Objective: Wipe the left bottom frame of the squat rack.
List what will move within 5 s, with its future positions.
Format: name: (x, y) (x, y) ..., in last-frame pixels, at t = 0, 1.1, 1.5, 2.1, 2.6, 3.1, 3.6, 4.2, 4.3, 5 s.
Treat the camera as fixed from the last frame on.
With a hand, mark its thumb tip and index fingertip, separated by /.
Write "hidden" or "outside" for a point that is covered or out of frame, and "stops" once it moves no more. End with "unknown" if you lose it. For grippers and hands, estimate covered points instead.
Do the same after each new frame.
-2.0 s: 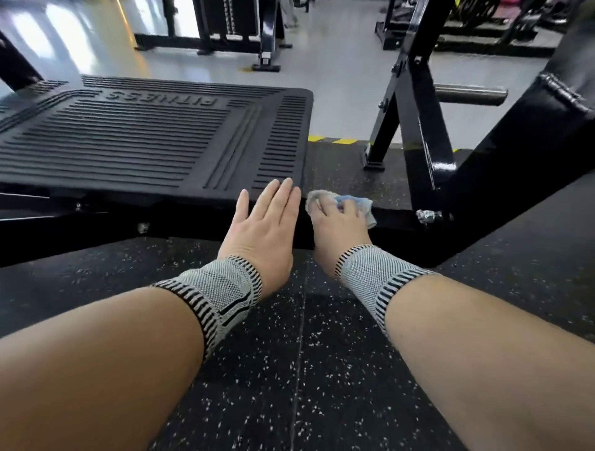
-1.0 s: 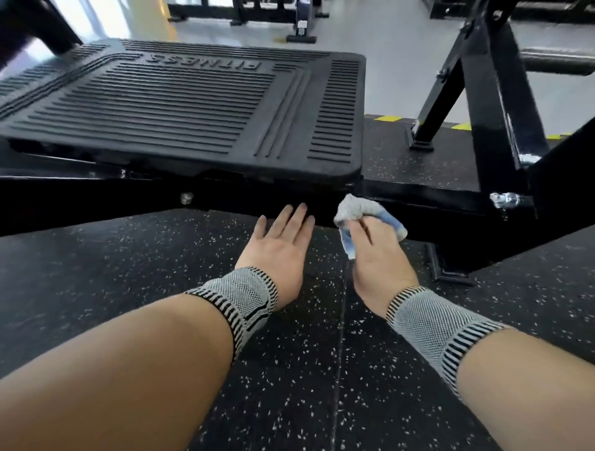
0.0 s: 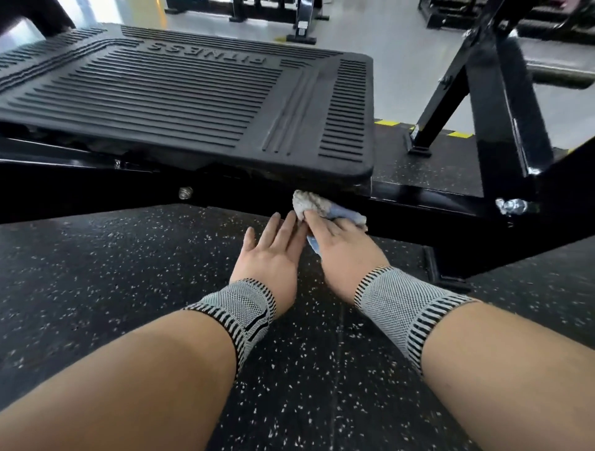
blue and white towel: (325, 212) outside hidden hidden hidden hidden hidden hidden hidden hidden
left hand: (290, 269)/(301, 212) outside unknown
right hand: (325, 246)/(309, 201) outside unknown

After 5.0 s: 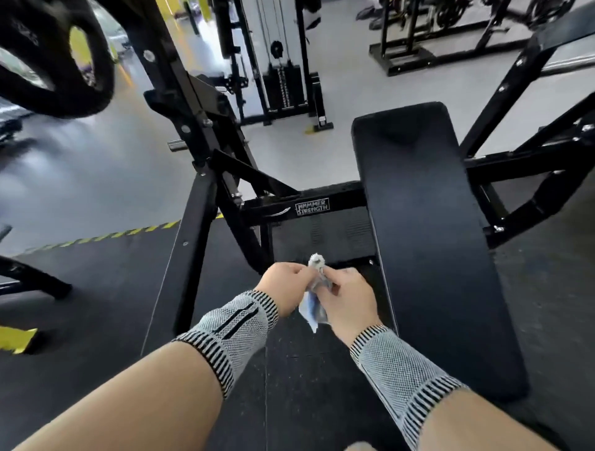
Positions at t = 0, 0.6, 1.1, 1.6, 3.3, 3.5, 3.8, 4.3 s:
blue and white towel: (314, 293) (312, 226) (282, 215) (275, 216) (268, 213) (286, 217) (278, 208) (288, 210)
left hand: (313, 274)/(308, 290) (269, 219)/(270, 203) (255, 224)/(259, 201) (257, 226)/(259, 202) (255, 217)/(260, 199) (253, 219)/(259, 199) (253, 221)/(260, 200) (241, 238)/(244, 217)
right hand: (317, 278)/(312, 282) (313, 228)/(313, 224) (274, 218)/(271, 216) (277, 217)/(276, 214) (274, 217)/(276, 212) (287, 215)/(286, 214) (283, 207)/(283, 203) (275, 213)/(275, 210)

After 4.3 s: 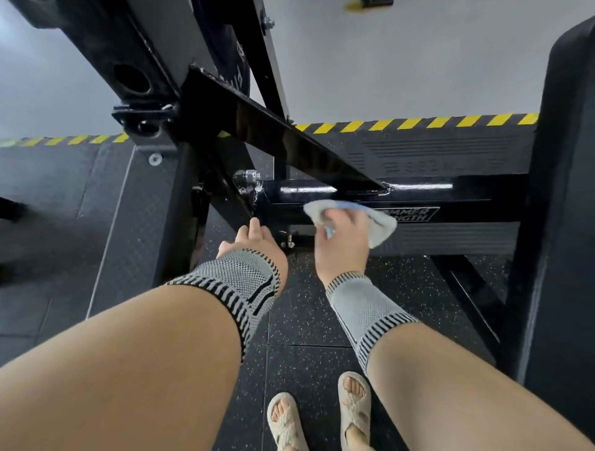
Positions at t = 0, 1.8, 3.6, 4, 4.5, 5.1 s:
blue and white towel: (350, 219) (455, 191) (360, 266) (376, 327) (397, 423) outside
left hand: (252, 276)/(258, 220) (380, 238)/(401, 185) (293, 307)/(304, 249) (349, 344)/(358, 299) (373, 416)/(375, 411) outside
right hand: (323, 221)/(322, 211) (433, 212)/(434, 171) (366, 280)/(365, 266) (378, 337)/(379, 316) (388, 425)/(392, 405) outside

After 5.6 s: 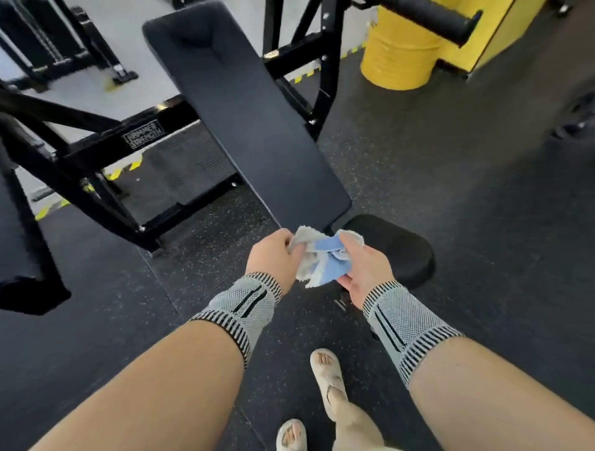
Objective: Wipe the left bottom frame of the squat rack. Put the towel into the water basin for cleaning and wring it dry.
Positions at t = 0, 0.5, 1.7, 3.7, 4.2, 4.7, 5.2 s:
blue and white towel: (323, 257) (513, 268) outside outside outside outside outside
left hand: (299, 240)/(293, 253) (499, 216)/(476, 232) outside outside outside outside outside
right hand: (337, 237)/(336, 242) (565, 253)/(534, 261) outside outside outside outside outside

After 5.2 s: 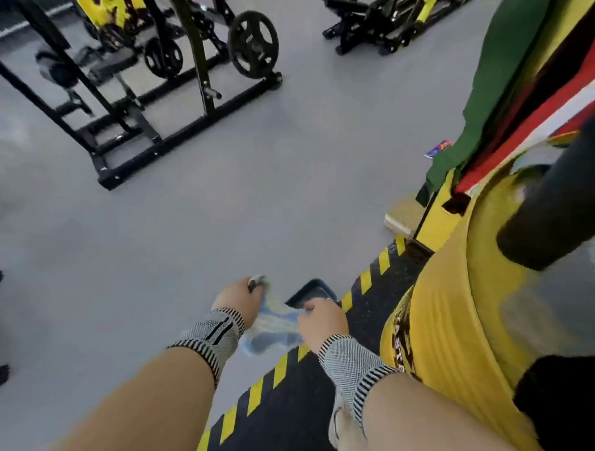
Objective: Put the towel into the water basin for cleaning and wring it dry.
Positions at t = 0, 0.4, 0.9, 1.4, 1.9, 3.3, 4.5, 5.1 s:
blue and white towel: (271, 324) (292, 242) (292, 241) (289, 281) (316, 306) (318, 306) (314, 309) (312, 307)
left hand: (261, 281)/(255, 295) (294, 219)/(300, 207) (286, 228)/(294, 226) (296, 262)/(301, 266) (316, 300)/(320, 299) (317, 311)/(320, 309) (314, 302)/(324, 300) (312, 307)/(320, 305)
right hand: (307, 314)/(304, 308) (297, 258)/(308, 244) (304, 254)/(298, 259) (288, 296)/(285, 297) (308, 312)/(310, 317) (320, 306)/(317, 304) (304, 311)/(306, 314) (325, 307)/(320, 308)

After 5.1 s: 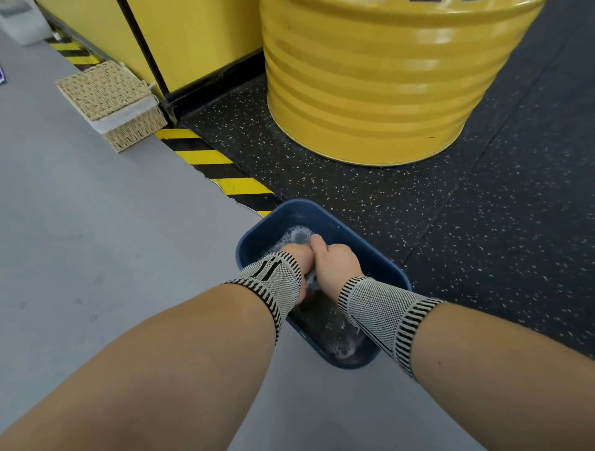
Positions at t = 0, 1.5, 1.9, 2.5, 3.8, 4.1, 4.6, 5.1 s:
blue and white towel: (311, 277) (307, 271) (314, 279) (312, 263) (317, 282) (316, 280) stops
right hand: (315, 233)/(312, 257) (310, 249)/(304, 260) (320, 251)/(323, 250) (312, 222)/(307, 246) (323, 239)/(324, 249) (335, 312)/(342, 306) (320, 221)/(311, 249) (325, 279)/(328, 272)

